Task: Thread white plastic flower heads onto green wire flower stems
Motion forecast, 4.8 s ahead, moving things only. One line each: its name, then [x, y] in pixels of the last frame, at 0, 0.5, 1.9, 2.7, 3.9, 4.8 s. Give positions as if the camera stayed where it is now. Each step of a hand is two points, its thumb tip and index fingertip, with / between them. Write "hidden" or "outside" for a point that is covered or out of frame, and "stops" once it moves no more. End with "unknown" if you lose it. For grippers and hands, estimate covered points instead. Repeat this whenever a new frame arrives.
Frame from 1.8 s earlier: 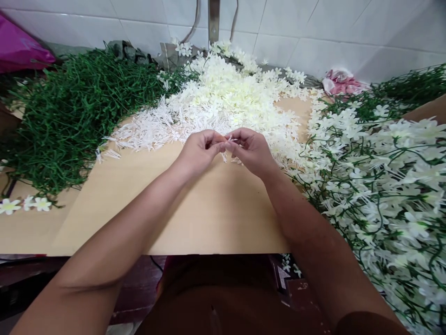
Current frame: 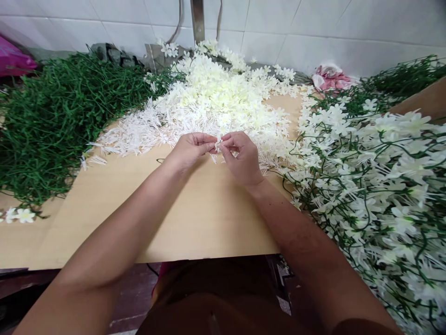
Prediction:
green wire stem: [160, 160] hidden [171, 149] [185, 168] [185, 176] [189, 177]
white plastic flower head: [219, 144] [215, 151] [194, 167] [192, 156] [190, 164] [191, 166]
left hand: [221, 146]/[217, 142] [215, 148]/[211, 144] [163, 157]/[166, 161] [193, 155]/[182, 163] [191, 160]/[181, 167] [189, 163]/[184, 168]
right hand: [221, 145]/[223, 150] [217, 150]/[220, 153] [190, 170]/[200, 168] [192, 154]/[200, 154] [184, 167]/[194, 167] [185, 167]/[193, 166]

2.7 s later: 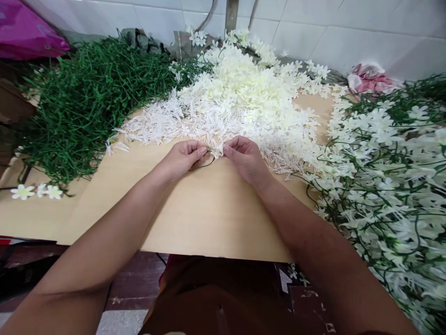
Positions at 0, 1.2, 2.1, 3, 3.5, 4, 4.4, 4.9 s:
green wire stem: [208, 163] [205, 171] [208, 172] [206, 172] [209, 171] hidden hidden hidden
white plastic flower head: [217, 151] [212, 159] [212, 161] [212, 161] [215, 161] hidden hidden hidden
left hand: [219, 150]/[204, 157] [214, 155]/[203, 161] [210, 157]/[205, 162] [219, 156]/[207, 168] [213, 148]/[211, 164] [211, 152]/[214, 163] [211, 152]/[214, 164] [208, 148]/[212, 151]
right hand: [220, 149]/[224, 150] [207, 161]/[216, 163] [207, 161]/[215, 161] [205, 165]/[216, 160] [205, 161]/[221, 160] outside/[400, 59] [213, 115]/[209, 110] [218, 123]/[220, 131]

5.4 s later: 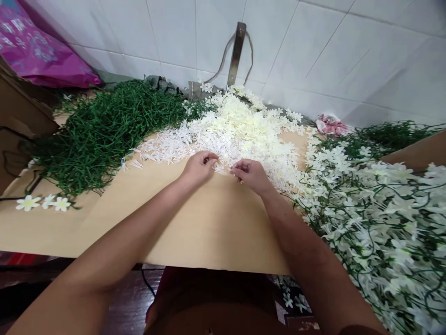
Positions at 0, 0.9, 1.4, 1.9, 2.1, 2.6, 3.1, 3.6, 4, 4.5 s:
green wire stem: hidden hidden hidden hidden hidden hidden hidden hidden [171, 126] [231, 182]
white plastic flower head: hidden [223, 163] [226, 167] [228, 173] [226, 173] [218, 178] [219, 177] [220, 177] [236, 169] [235, 168]
left hand: [215, 159]/[218, 159] [227, 158]/[221, 159] [230, 169]/[223, 168] [233, 174]/[227, 173] [222, 168]/[218, 171] [169, 128]/[166, 125] unknown
right hand: [226, 171]/[234, 170] [237, 162]/[239, 162] [233, 167]/[233, 170] [228, 173]/[230, 174] [228, 174]/[230, 175] [218, 178]/[221, 180] [218, 178]/[221, 180] [218, 178]/[223, 178] [232, 169]/[236, 169] [237, 171]/[237, 169]

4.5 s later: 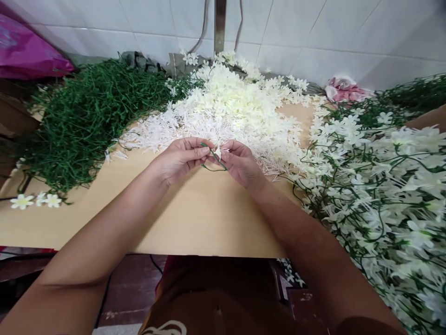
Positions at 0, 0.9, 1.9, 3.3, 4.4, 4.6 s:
green wire stem: [215, 167] [211, 160] [208, 161] [192, 181] [193, 186] [195, 187]
white plastic flower head: [218, 151] [215, 158] [211, 162] [214, 163] [215, 167] [215, 168]
left hand: [217, 152]/[213, 149] [210, 162]/[211, 170] [218, 159]/[205, 172] [217, 163]/[210, 170] [216, 167]/[208, 176] [215, 169]/[206, 177]
right hand: [220, 154]/[222, 152] [216, 157]/[221, 154] [208, 166]/[217, 162] [214, 165]/[217, 162] [210, 168]/[217, 167] [211, 170]/[217, 168]

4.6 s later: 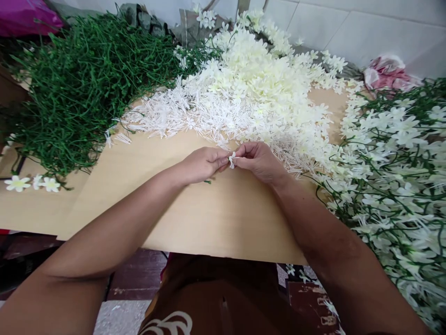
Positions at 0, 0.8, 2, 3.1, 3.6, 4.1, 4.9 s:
green wire stem: [208, 181] [219, 169] [208, 182] stops
white plastic flower head: [232, 160] [251, 162] [237, 173] stops
left hand: [232, 162]/[221, 170] [223, 164]/[221, 168] [222, 140]/[217, 141] [222, 131]/[220, 136] [199, 113]/[204, 111] [225, 114]/[225, 117] [223, 123]/[223, 118]
right hand: [229, 164]/[235, 161] [247, 165]/[255, 166] [225, 140]/[227, 143] [221, 141]/[227, 145] [251, 112]/[255, 115] [245, 117]/[248, 120] [231, 123]/[241, 127]

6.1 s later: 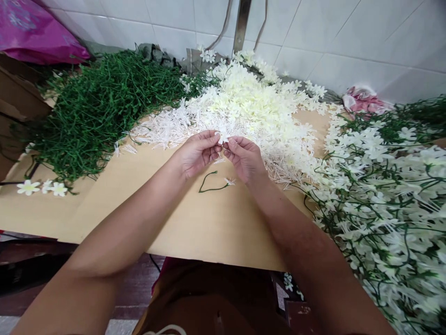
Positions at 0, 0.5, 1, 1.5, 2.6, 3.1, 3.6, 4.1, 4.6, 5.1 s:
green wire stem: [203, 190] [203, 190] [203, 190] [203, 190] [203, 190] [203, 190] [203, 190] [203, 190] [211, 180] [211, 172]
white plastic flower head: [230, 182] [230, 182] [230, 182] [230, 182] [230, 182] [230, 182] [230, 182] [230, 182] [234, 175] [234, 174]
white plastic flower head: [222, 139] [222, 138] [220, 140] [219, 139] [216, 139] [217, 141] [224, 144] [223, 147] [229, 152] [228, 157]
left hand: [225, 136]/[217, 137] [226, 139]/[218, 140] [223, 143]/[217, 139] [221, 142]/[216, 136] [218, 141]/[214, 136] [219, 143]/[215, 137] [227, 142]/[220, 140] [224, 152]/[215, 147] [220, 170]/[218, 171] [226, 161]/[224, 159]
right hand: [227, 139]/[229, 142] [225, 138]/[225, 144] [223, 139]/[226, 143] [224, 136]/[229, 140] [223, 136]/[228, 140] [221, 140]/[226, 143] [224, 140]/[228, 143] [221, 142]/[227, 144] [227, 151]/[230, 148] [227, 157]/[231, 156]

